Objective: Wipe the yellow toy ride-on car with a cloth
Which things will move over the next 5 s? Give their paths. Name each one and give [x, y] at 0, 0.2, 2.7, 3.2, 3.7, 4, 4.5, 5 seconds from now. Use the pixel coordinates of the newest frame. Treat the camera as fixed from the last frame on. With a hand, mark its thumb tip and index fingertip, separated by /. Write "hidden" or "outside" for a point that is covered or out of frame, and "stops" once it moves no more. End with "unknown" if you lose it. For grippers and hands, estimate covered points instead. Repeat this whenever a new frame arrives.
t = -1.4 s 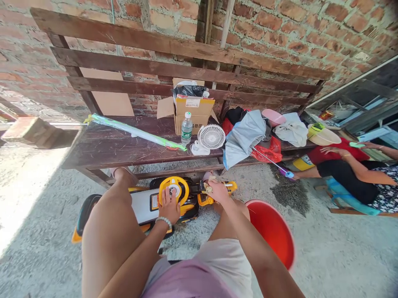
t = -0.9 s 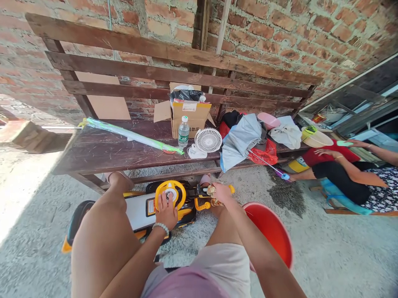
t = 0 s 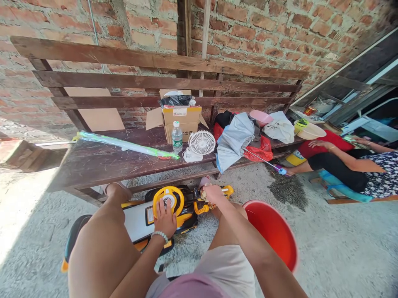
yellowish patterned cloth: [206, 198] [207, 194] [211, 195] [206, 193] [213, 197] [217, 199] [214, 214] [207, 212]

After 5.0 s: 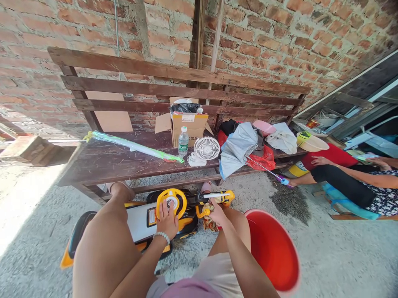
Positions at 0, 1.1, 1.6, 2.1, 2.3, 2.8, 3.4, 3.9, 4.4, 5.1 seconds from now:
yellowish patterned cloth: [209, 217] [217, 212] [214, 218] [219, 213] [209, 212] [209, 203] [205, 212] [214, 210] [218, 209] [228, 198]
right hand: [206, 212]/[208, 198] [216, 210]/[220, 197] [215, 214]/[219, 206] [215, 211]/[220, 197] [207, 220]/[209, 201] [209, 217]/[206, 199] [208, 222]/[202, 206] [213, 216]/[212, 201] [214, 209]/[221, 197] [229, 190]/[231, 189]

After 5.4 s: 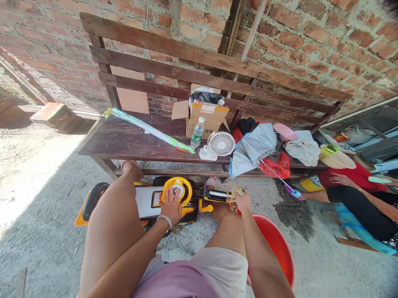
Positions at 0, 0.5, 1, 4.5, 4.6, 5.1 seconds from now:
yellowish patterned cloth: [234, 198] [216, 194] [196, 183] [187, 215] [185, 215] [184, 219]
right hand: [237, 193]/[240, 193] [213, 189]/[215, 191] [198, 180]/[198, 170] [182, 216]/[179, 204] [184, 216]/[179, 205] [185, 211]/[180, 201]

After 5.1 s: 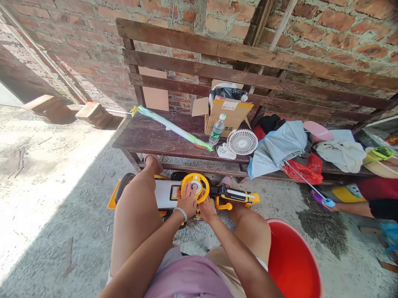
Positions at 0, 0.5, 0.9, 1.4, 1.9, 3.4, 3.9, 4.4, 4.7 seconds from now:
yellowish patterned cloth: [199, 214] [198, 218] [197, 220] [216, 180] [210, 187] [214, 211] [208, 211] [207, 209] [207, 207]
right hand: [200, 207]/[195, 197] [196, 200]/[193, 193] [204, 215]/[199, 207] [213, 184]/[208, 174] [209, 194]/[212, 178] [218, 197]/[216, 195] [209, 202]/[210, 199] [186, 210]/[184, 202] [196, 211]/[190, 204]

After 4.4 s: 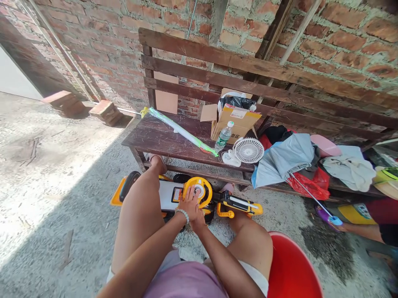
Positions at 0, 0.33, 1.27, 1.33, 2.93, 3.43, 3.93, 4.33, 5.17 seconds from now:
yellowish patterned cloth: [208, 215] [207, 213] [179, 183] [180, 181] [211, 190] [190, 180] [203, 204] [210, 199] [200, 190]
right hand: [187, 213]/[185, 205] [197, 216]/[191, 208] [183, 192]/[179, 190] [184, 190]/[179, 187] [215, 198]/[209, 193] [195, 187]/[189, 180] [202, 213]/[199, 206] [211, 207]/[206, 199] [203, 200]/[197, 192]

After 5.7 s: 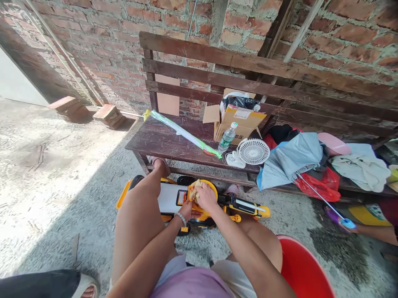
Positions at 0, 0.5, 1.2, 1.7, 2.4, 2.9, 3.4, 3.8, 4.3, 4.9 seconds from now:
yellowish patterned cloth: [195, 190] [200, 206] [199, 182] [215, 197] [207, 182] [215, 192] [198, 221] [238, 197] [205, 217] [240, 194]
left hand: [194, 197]/[196, 199] [191, 195]/[198, 199] [197, 195]/[197, 200] [198, 196]/[198, 200] [198, 195]/[198, 200] [200, 194]/[198, 200] [197, 196]/[197, 199] [199, 195]/[197, 200] [198, 196]/[197, 199] [208, 210]/[209, 195]
right hand: [200, 192]/[197, 189] [203, 217]/[199, 210] [204, 187]/[196, 180] [212, 209]/[213, 203] [214, 188]/[207, 185] [213, 201]/[214, 199] [202, 229]/[199, 223] [236, 201]/[235, 191] [208, 230]/[203, 220] [237, 200]/[237, 194]

